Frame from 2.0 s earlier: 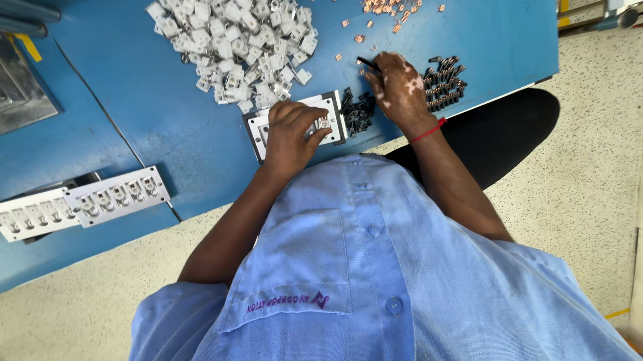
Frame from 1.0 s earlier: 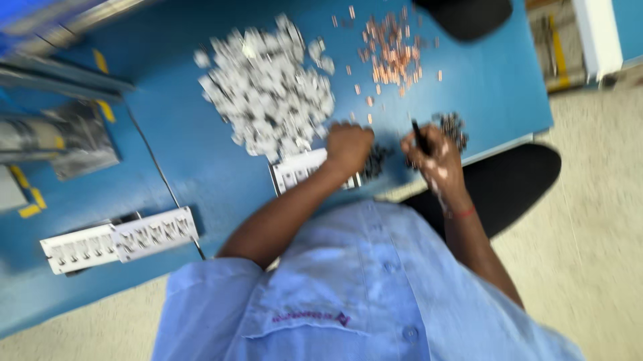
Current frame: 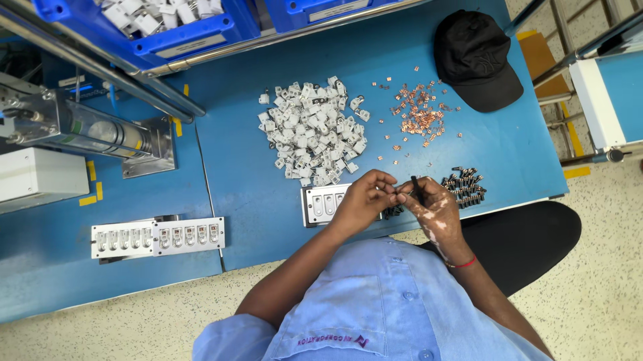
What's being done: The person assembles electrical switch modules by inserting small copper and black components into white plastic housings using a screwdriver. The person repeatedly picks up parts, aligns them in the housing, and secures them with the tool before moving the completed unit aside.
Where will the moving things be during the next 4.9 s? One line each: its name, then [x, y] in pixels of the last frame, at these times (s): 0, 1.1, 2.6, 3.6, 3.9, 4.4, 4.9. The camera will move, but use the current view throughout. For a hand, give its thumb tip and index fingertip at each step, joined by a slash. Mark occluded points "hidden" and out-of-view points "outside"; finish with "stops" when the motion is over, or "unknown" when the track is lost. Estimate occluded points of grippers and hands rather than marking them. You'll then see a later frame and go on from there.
black tweezers: [418, 191] [404, 188] [408, 181] [407, 181] [431, 174] [425, 166] [421, 167]
white plastic switch housing: hidden hidden [360, 175] [372, 191] [348, 186] [349, 198] [352, 203]
left hand: [395, 200]/[394, 185] [386, 194]/[376, 193] [368, 181]/[366, 168] [382, 198]/[381, 186] [355, 195]/[351, 181] [351, 205]/[346, 193] [356, 204]/[351, 190]
right hand: [400, 197]/[403, 191] [393, 197]/[395, 192] [394, 184]/[397, 178] [405, 183]/[403, 180] [430, 173]/[429, 170] [421, 169]/[424, 165] [415, 173]/[420, 171]

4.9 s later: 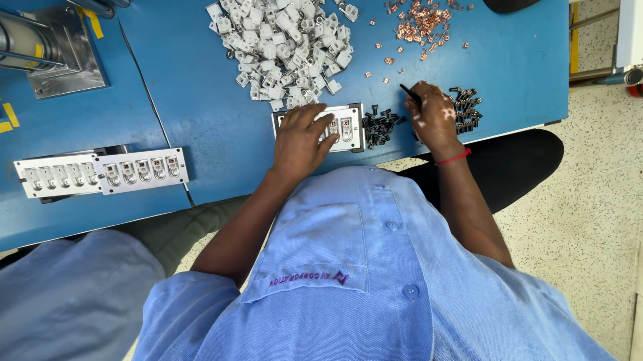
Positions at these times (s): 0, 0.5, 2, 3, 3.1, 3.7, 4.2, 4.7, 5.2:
black tweezers: [412, 94] [419, 137] hidden [396, 116] [390, 106] [381, 103] [390, 99] [390, 115] [423, 91]
white plastic switch housing: hidden hidden hidden hidden hidden hidden [340, 104] [356, 109] [356, 109]
left hand: [335, 137]/[330, 120] [379, 132]/[383, 130] [361, 150]/[364, 146] [330, 88]/[330, 78] [304, 56]/[295, 43] [312, 52]/[296, 38] [346, 111]/[349, 95] [362, 116]/[366, 101] [362, 119]/[363, 105]
right hand: [405, 101]/[411, 99] [417, 146]/[412, 134] [364, 161]/[368, 154] [385, 111]/[383, 106] [382, 104]/[382, 99] [379, 108]/[381, 101] [375, 98]/[377, 90] [373, 106]/[371, 98] [417, 95]/[416, 87]

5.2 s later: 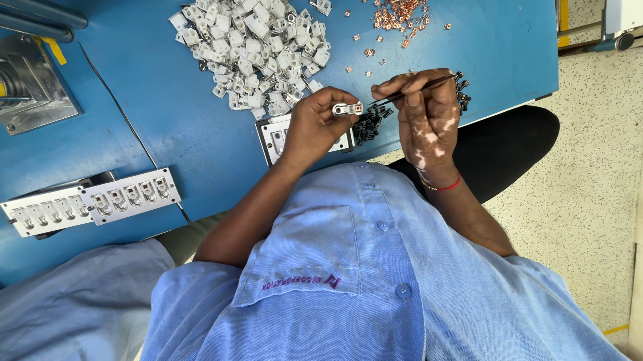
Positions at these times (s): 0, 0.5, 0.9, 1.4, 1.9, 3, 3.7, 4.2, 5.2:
black tweezers: [414, 90] [378, 109] [420, 72] [373, 69] [460, 69] [417, 121] [408, 95] [386, 79] [415, 76]
white plastic switch housing: [348, 108] [348, 121] [307, 132] [309, 132] [312, 128] stops
white plastic switch housing: hidden hidden hidden hidden hidden hidden hidden [305, 73] [362, 103]
left hand: [354, 119]/[354, 104] [358, 127]/[362, 104] [312, 142]/[304, 124] [312, 142]/[303, 125] [318, 140]/[308, 122] [377, 116]/[378, 114] [311, 59]/[317, 47] [317, 79]/[309, 66] [364, 114]/[369, 96]
right hand: [408, 95]/[407, 87] [381, 111]/[378, 108] [412, 73]/[408, 72] [370, 76]/[377, 66] [430, 63]/[445, 62] [391, 117]/[398, 106] [383, 88]/[389, 87] [362, 81]/[365, 78] [423, 78]/[416, 65]

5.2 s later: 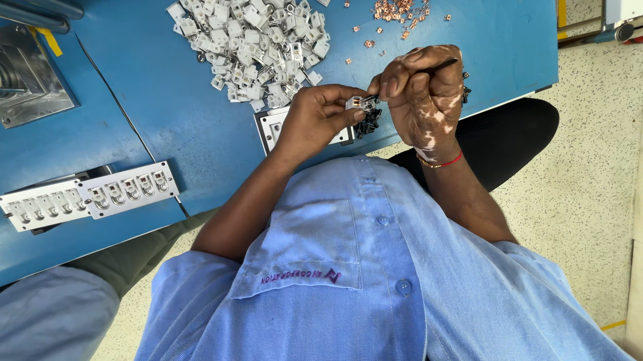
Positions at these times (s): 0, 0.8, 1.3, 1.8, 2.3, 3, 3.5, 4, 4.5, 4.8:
black tweezers: [412, 78] [374, 106] [374, 106] [430, 73] [455, 42] [415, 60] [414, 77] [373, 103] [369, 170] [367, 144]
white plastic switch housing: [359, 103] [331, 110] [333, 110] [278, 114] [292, 128] [284, 134] stops
left hand: [361, 115]/[366, 96] [336, 120]/[340, 103] [336, 120]/[341, 102] [291, 125]/[286, 105] [301, 134]/[293, 117] [379, 101]/[383, 100] [381, 100]/[383, 90] [346, 111]/[348, 108] [254, 70]/[239, 47] [261, 73]/[248, 66]
right hand: [420, 80]/[412, 67] [370, 116]/[362, 110] [369, 115]/[361, 112] [434, 69]/[426, 64] [434, 44]/[432, 51] [415, 72]/[418, 65] [391, 84]/[395, 79] [351, 107]/[357, 104] [353, 187]/[351, 182] [346, 150]/[343, 143]

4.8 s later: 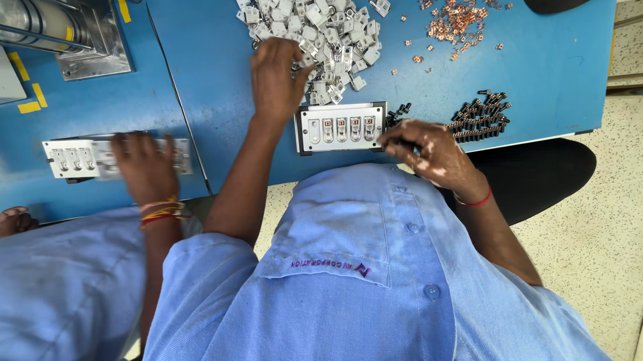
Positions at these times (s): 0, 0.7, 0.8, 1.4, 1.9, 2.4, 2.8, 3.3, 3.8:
black tweezers: [407, 146] [413, 97] [430, 98] [413, 111] [407, 117] [508, 92] [605, 168] [558, 180] hidden
five-slot metal tray: [342, 129] [342, 129] [342, 129] [342, 129] [342, 129] [342, 129] [342, 120] [255, 140] [130, 145]
white plastic switch housing: [369, 127] [369, 127] [369, 127] [369, 127] [369, 127] [369, 127] [371, 120] [266, 131] [165, 142]
white plastic switch housing: [304, 63] [369, 108] [371, 109] [370, 118] [369, 124] [314, 120] [318, 123] [201, 136] [102, 147]
left hand: [310, 69]/[300, 60] [378, 118]/[381, 104] [379, 120]/[382, 105] [379, 129]/[386, 111] [376, 132]/[384, 113] [319, 131]/[310, 115] [332, 141]/[321, 102] [265, 149]/[277, 110] [151, 152]/[160, 116]
right hand: [386, 150]/[383, 143] [405, 103]/[402, 86] [425, 96]/[422, 90] [413, 113]/[413, 111] [413, 118]/[409, 114] [518, 92]/[515, 86] [632, 169]/[622, 160] [593, 177]/[582, 171] unknown

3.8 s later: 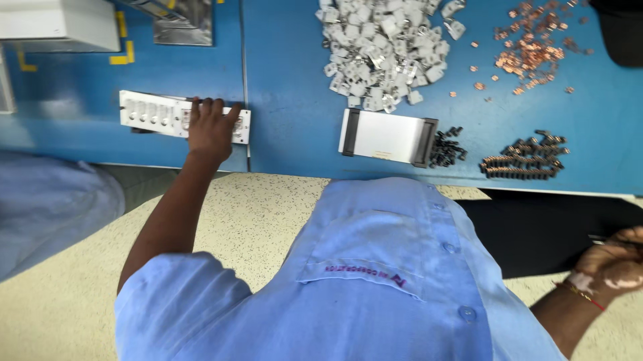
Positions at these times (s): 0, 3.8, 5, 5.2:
black tweezers: hidden hidden [638, 145] [608, 131]
five-slot metal tray: [208, 122] [181, 129] stops
white plastic switch housing: [237, 125] [207, 131] stops
white plastic switch housing: [186, 119] [157, 126] stops
left hand: [223, 132]/[238, 102] [213, 188]/[212, 216] [243, 153]/[227, 172] [257, 142]/[218, 157]

